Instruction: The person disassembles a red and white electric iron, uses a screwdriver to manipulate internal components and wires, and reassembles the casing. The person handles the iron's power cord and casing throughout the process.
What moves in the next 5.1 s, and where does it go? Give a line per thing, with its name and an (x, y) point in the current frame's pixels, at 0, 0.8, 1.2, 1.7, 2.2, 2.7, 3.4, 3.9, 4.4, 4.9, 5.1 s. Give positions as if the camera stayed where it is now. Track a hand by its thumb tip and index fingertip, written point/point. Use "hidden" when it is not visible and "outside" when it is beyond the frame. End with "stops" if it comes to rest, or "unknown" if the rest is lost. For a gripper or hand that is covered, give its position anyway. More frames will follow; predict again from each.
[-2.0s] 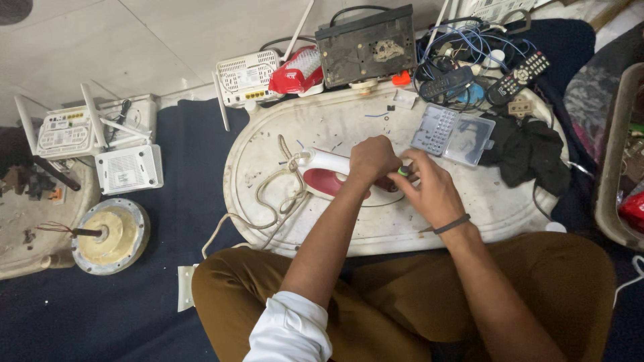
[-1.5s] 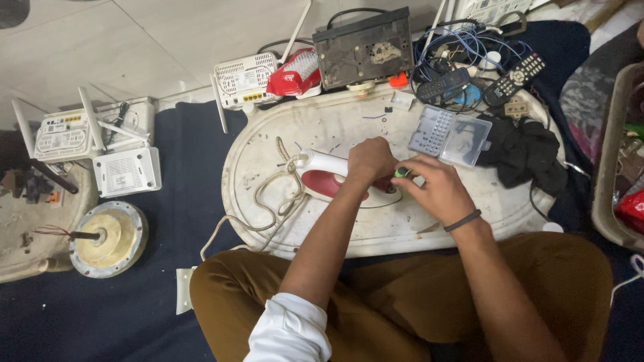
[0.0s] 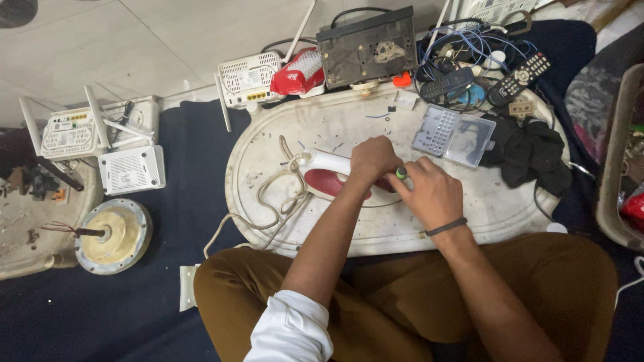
right hand: (389, 178)/(405, 170) (407, 189)/(396, 170) (399, 187)/(400, 174) (391, 180)/(411, 173) (394, 182)/(404, 159) (405, 179)/(404, 160) (390, 178)/(402, 169) (390, 177)/(410, 180) (394, 190)/(406, 170) (398, 181)/(402, 164) (393, 181)/(405, 169)

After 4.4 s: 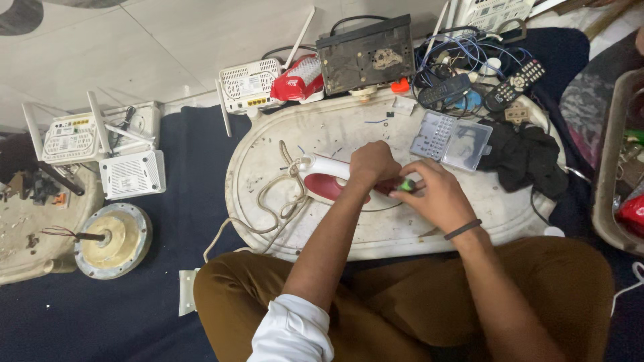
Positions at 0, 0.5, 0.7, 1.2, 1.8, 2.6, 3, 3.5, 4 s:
left hand: (397, 176)/(386, 173) (398, 172)/(384, 167) (394, 170)/(384, 169) (401, 164)/(393, 161) (409, 180)/(399, 173) (408, 187)/(403, 166) (403, 182)/(392, 178) (408, 183)/(403, 168) (399, 183)/(407, 170)
right hand: (392, 195)/(404, 175) (397, 186)/(400, 169) (392, 187)/(403, 175) (390, 184)/(408, 182) (398, 182)/(408, 176) (403, 185)/(410, 176) (399, 191)/(394, 174) (401, 182)/(406, 175) (399, 188)/(397, 174)

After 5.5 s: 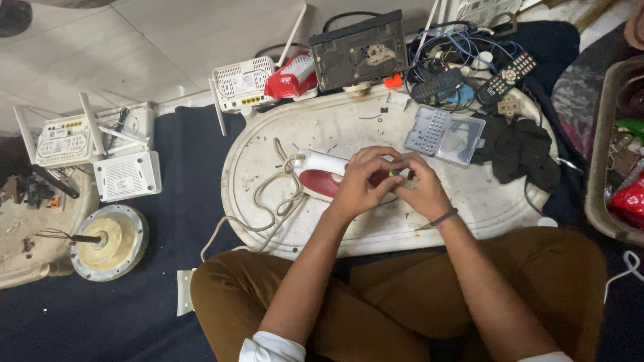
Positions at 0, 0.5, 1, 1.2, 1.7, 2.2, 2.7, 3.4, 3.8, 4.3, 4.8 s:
left hand: (399, 181)/(398, 167) (399, 184)/(399, 161) (395, 180)/(390, 172) (394, 179)/(398, 170) (399, 178)/(389, 173) (394, 182)/(402, 165) (403, 185)/(391, 168) (401, 181)/(394, 162) (400, 183)/(398, 170) (391, 174)/(396, 152) (370, 181)/(383, 156)

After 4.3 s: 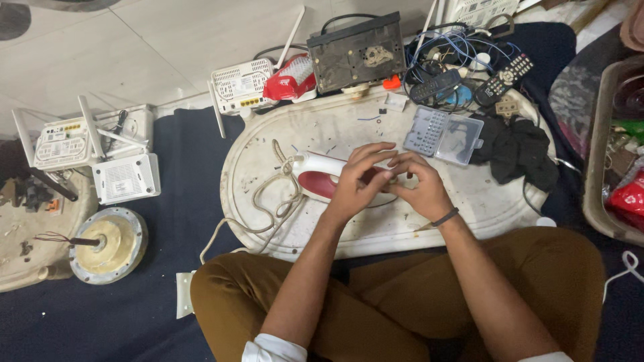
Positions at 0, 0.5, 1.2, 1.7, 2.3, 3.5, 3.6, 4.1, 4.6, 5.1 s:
green-handled screwdriver: (393, 177) (400, 171) (418, 172) (419, 181) (418, 182) (412, 163) (411, 164) (402, 174) stops
left hand: (389, 175)/(395, 153) (369, 182)/(382, 157) (369, 175)/(366, 152) (370, 171)/(363, 149) (370, 173)/(364, 151) (389, 177)/(385, 170) (389, 177)/(384, 170) (384, 172)/(383, 166) (388, 176)/(385, 165) (390, 182)/(396, 160)
right hand: (387, 188)/(391, 175) (397, 178)/(398, 165) (402, 169)/(407, 176) (404, 177)/(407, 184) (404, 177)/(404, 184) (404, 168)/(401, 166) (402, 170)/(399, 167) (390, 181)/(391, 177) (391, 177)/(397, 168) (394, 178)/(405, 171)

